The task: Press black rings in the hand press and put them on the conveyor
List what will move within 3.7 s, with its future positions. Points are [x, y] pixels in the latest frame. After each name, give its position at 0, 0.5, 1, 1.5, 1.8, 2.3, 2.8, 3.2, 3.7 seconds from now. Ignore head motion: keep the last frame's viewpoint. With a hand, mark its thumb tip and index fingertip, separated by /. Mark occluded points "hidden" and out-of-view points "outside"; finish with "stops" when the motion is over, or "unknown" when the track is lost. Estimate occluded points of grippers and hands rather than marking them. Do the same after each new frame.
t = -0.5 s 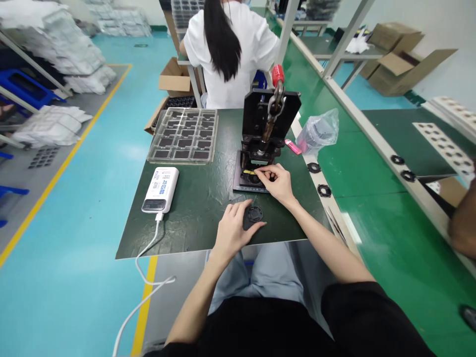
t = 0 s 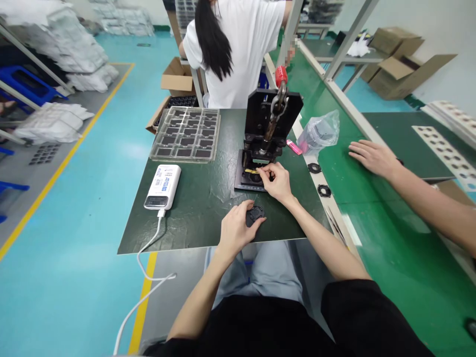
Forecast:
right hand: [256, 167]/[261, 177] [269, 207]/[270, 214] [263, 209]/[264, 217] [264, 208]/[265, 216] [263, 208]/[265, 217] [261, 208]/[264, 220] [278, 205]/[281, 190] [271, 203]/[267, 200] [264, 192]/[268, 198]

